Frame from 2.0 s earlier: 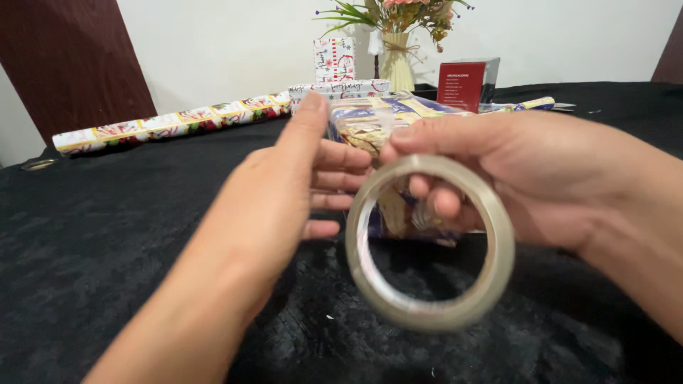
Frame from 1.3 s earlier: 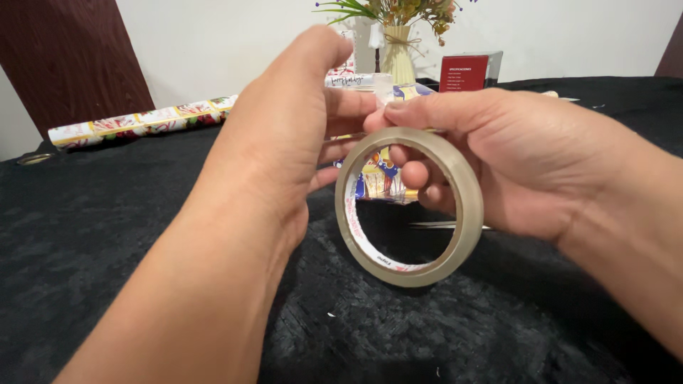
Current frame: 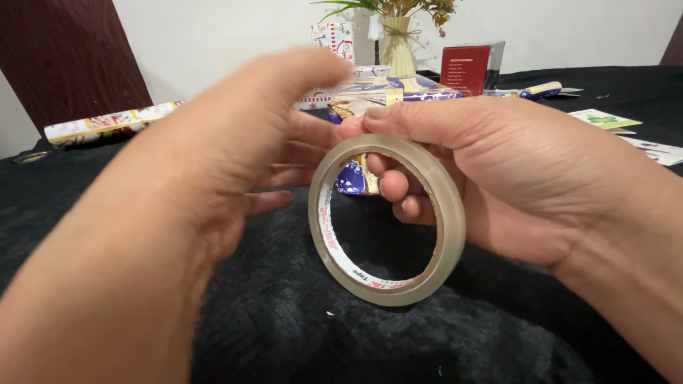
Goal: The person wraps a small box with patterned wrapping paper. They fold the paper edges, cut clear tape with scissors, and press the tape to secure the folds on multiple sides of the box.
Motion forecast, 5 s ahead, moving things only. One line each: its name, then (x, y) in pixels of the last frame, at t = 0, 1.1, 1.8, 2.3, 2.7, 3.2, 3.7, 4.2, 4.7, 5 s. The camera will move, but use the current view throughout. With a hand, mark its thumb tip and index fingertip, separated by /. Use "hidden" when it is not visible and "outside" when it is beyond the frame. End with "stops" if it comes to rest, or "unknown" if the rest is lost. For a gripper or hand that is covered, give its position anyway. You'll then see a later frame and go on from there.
roll of clear tape: (386, 220) (376, 203) (263, 178) (285, 199) (286, 205) (298, 204) (313, 217) (301, 238) (214, 202) (219, 200)
black-handled scissors: hidden (527, 216) (531, 112) (467, 142) (530, 164) (597, 208) stops
small piece of clear tape: hidden hidden hidden hidden hidden hidden (416, 79) (434, 99) (442, 52) (442, 88)
left hand: (323, 83)/(343, 135) (327, 69)/(334, 89) (239, 32)/(250, 46) (326, 110)/(328, 90) (342, 127)/(340, 79) (386, 146)/(403, 87) (408, 169)/(422, 86) (380, 173)/(394, 130) (362, 210)/(337, 61) (386, 170)/(343, 91)
right hand: (377, 110)/(348, 141) (597, 236)/(568, 205) (537, 191)/(542, 173) (498, 186)/(511, 192) (555, 197)/(575, 190) (575, 172)/(588, 156) (420, 78)/(406, 77) (436, 103)/(428, 113) (466, 113)/(462, 64) (464, 122)/(470, 98)

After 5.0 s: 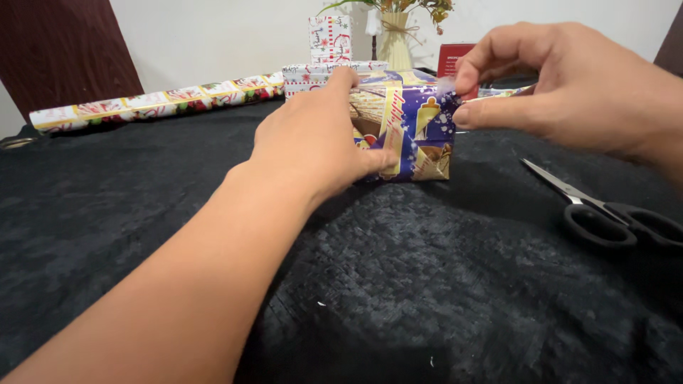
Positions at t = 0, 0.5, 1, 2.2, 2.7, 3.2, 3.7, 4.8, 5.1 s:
roll of clear tape: (224, 189) (231, 187) (271, 188) (273, 185) (272, 183) (269, 186) (270, 185) (273, 180) (292, 182)
box wrapped in blue and gold paper: (393, 128) (397, 127) (412, 127) (413, 117) (412, 120) (410, 125) (410, 127) (417, 124) (408, 121)
small piece of clear tape: (446, 85) (428, 165) (427, 119) (419, 121) (417, 121) (430, 123) (425, 118) hidden hidden
left hand: (389, 165)/(349, 86) (391, 140)/(354, 86) (414, 130)/(377, 81) (410, 132)/(378, 80) (411, 131)/(377, 87) (414, 174)/(376, 81) (412, 172)/(375, 82) (428, 100)/(382, 68) (374, 77)/(362, 82)
right hand: (467, 120)/(473, 96) (448, 187)/(445, 168) (446, 122)/(435, 130) (428, 125)/(422, 134) (425, 123)/(433, 152) (448, 122)/(463, 98) (438, 120)/(430, 107) (492, 66)/(509, 74) (544, 210)/(606, 200)

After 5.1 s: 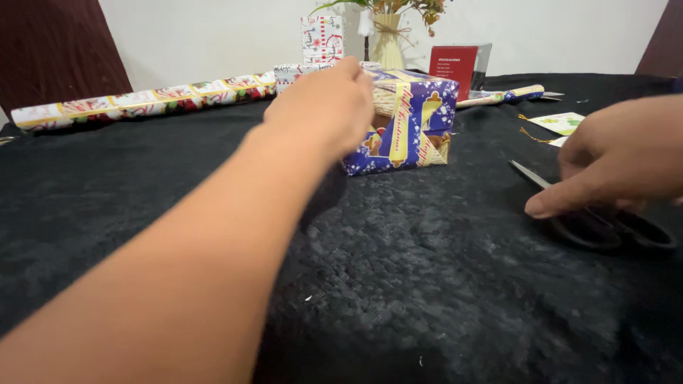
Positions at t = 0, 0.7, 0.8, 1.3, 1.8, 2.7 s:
roll of clear tape: (282, 180) (339, 184) (342, 179) (403, 193) (424, 168) (288, 178)
black-handled scissors: (585, 215) (557, 207) (554, 205) (604, 147) (460, 112) (495, 161)
left hand: (365, 75)/(352, 80) (377, 107)/(350, 29) (381, 96)/(357, 19) (361, 112)/(329, 58) (342, 101)/(294, 67) (337, 110)/(375, 35)
right hand: (532, 208)/(591, 198) (596, 235)/(619, 215) (605, 234)/(616, 214) (573, 183)/(571, 172) (431, 178)/(428, 159) (512, 147)/(567, 229)

